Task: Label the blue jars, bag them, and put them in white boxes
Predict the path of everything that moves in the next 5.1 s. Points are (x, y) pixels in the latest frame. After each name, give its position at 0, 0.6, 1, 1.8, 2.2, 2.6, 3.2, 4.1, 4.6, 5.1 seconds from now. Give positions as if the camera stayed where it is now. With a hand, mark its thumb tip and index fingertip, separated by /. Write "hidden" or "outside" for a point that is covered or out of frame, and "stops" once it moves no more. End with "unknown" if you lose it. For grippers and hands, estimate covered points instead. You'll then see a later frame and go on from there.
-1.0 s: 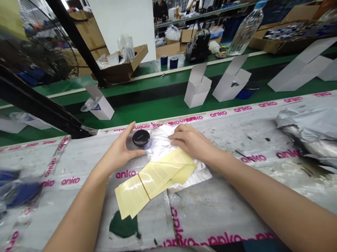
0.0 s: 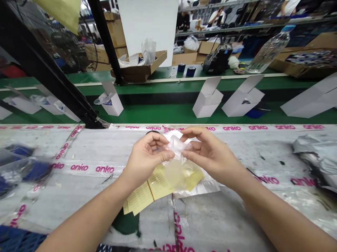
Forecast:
blue jar with black lid: (153, 134) (153, 134) (153, 134) (153, 134) (153, 134) (142, 141) (131, 135) (184, 76) (176, 110) (153, 110)
clear plastic bag: (178, 162) (191, 169) (206, 162) (158, 150) (152, 144) (143, 136) (135, 136) (183, 72) (176, 107) (154, 109)
left hand: (179, 154)/(167, 145) (172, 142)/(172, 137) (171, 143)/(176, 147) (148, 134)/(142, 141) (140, 140)/(142, 138) (151, 141)/(148, 124) (138, 131)/(136, 121) (139, 130)/(141, 122) (153, 145)/(158, 142) (154, 144)/(158, 142)
right hand: (183, 151)/(181, 135) (191, 152)/(191, 153) (188, 148)/(187, 152) (167, 145)/(168, 141) (169, 142)/(166, 140) (148, 133)/(150, 130) (148, 126)/(149, 127) (186, 88)/(188, 70) (178, 109)/(177, 104) unknown

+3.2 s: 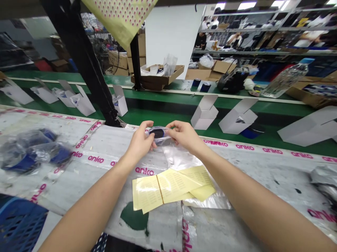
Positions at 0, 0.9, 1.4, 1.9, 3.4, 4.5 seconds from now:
blue jar with black lid: (158, 135) (213, 91) (199, 119) (179, 112) stops
blue jar with black lid: (250, 133) (250, 133) (250, 133) (250, 133) (176, 146) (174, 148)
clear plastic bag: (159, 137) (213, 87) (199, 117) (180, 112) stops
left hand: (156, 134)/(155, 123) (160, 132)/(162, 126) (168, 148)/(172, 146) (169, 148)/(172, 147) (176, 158)/(177, 134) (175, 177)/(178, 175)
right hand: (166, 130)/(167, 131) (207, 101)/(211, 85) (195, 119)/(194, 114) unknown

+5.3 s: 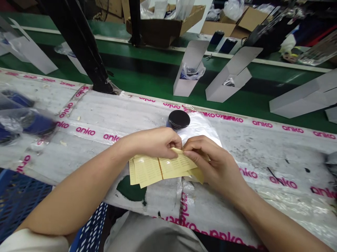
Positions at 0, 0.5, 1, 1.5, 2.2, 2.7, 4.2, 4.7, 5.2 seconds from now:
blue jar with black lid: (179, 121) (179, 121) (189, 128) (189, 128) (190, 128) (189, 128) (173, 117) (182, 115) (182, 115)
clear plastic bag: hidden hidden hidden hidden hidden hidden (193, 124) (197, 127) (201, 131)
yellow label sheets: (164, 166) (172, 164) stops
left hand: (175, 156)/(172, 157) (176, 132)/(177, 111) (187, 136)/(199, 114) (189, 137)/(196, 116) (190, 137)/(197, 118) (188, 137)/(196, 118) (178, 128)/(178, 97) (195, 136)/(197, 136) (209, 148)/(202, 137)
right hand: (186, 150)/(184, 156) (206, 133)/(202, 138) (199, 137)/(200, 140) (199, 134)/(194, 137) (199, 134)/(193, 138) (198, 137)/(194, 136) (198, 134)/(194, 134) (199, 137)/(195, 141) (222, 135)/(216, 144)

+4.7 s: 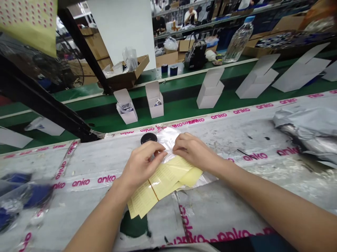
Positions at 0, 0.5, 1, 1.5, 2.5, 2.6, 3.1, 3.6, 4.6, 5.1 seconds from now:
blue jar with black lid: (148, 139) (148, 139) (148, 139) (148, 139) (148, 143) (144, 141) (135, 137) (130, 128) (125, 116) (122, 108)
clear plastic bag: (168, 142) (169, 146) (166, 150) (151, 174) (149, 142) (143, 139) (136, 139) (128, 127) (124, 116) (122, 108)
bagged blue jar: (38, 195) (38, 195) (38, 195) (38, 195) (38, 195) (38, 195) (38, 195) (38, 195) (38, 195) (50, 186)
left hand: (164, 153)/(165, 152) (177, 158)/(173, 150) (161, 147)/(157, 134) (149, 148)/(145, 155) (144, 149)/(141, 130) (145, 146)/(136, 125) (133, 133)/(132, 131) (106, 130)/(106, 126) (133, 137)/(134, 134) (23, 148)/(21, 147)
right hand: (176, 149)/(174, 153) (179, 145)/(178, 153) (174, 143)/(176, 148) (164, 154)/(168, 149) (156, 149)/(147, 135) (146, 143)/(145, 131) (142, 131)/(139, 133) (131, 133)/(127, 123) (128, 118)/(129, 120) (142, 121)/(133, 111)

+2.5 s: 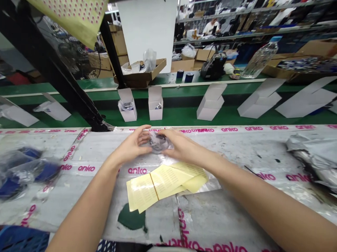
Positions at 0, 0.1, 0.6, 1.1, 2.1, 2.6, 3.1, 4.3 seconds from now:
blue jar with black lid: (157, 142) (154, 140) (145, 135) (142, 125) (137, 114) (115, 107) stops
clear plastic bag: (158, 142) (153, 138) (146, 136) (139, 124) (135, 113) (114, 107) stops
bagged blue jar: (46, 170) (46, 170) (46, 170) (46, 170) (46, 170) (59, 165) (71, 161) (132, 150)
left hand: (152, 147)/(152, 129) (154, 145)/(148, 124) (144, 131)/(143, 129) (122, 122)/(123, 119) (144, 134)/(146, 131) (52, 125)/(49, 124) (88, 158)/(77, 153) (130, 129)/(129, 127)
right hand: (164, 150)/(157, 135) (155, 143)/(155, 131) (153, 130)/(149, 131) (142, 130)/(139, 120) (141, 116)/(140, 118) (155, 121)/(147, 110) (175, 174)/(174, 164) (128, 162)/(132, 143)

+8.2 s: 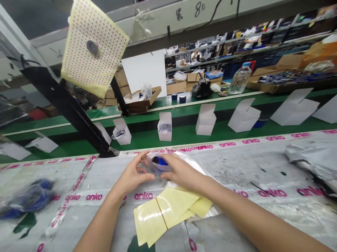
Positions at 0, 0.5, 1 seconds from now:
bagged blue jar: (157, 165) (159, 174) hidden
left hand: (156, 173)/(151, 154) (155, 166)/(156, 166) (151, 161)/(154, 161)
right hand: (162, 176)/(155, 160) (155, 183)/(153, 167) unknown

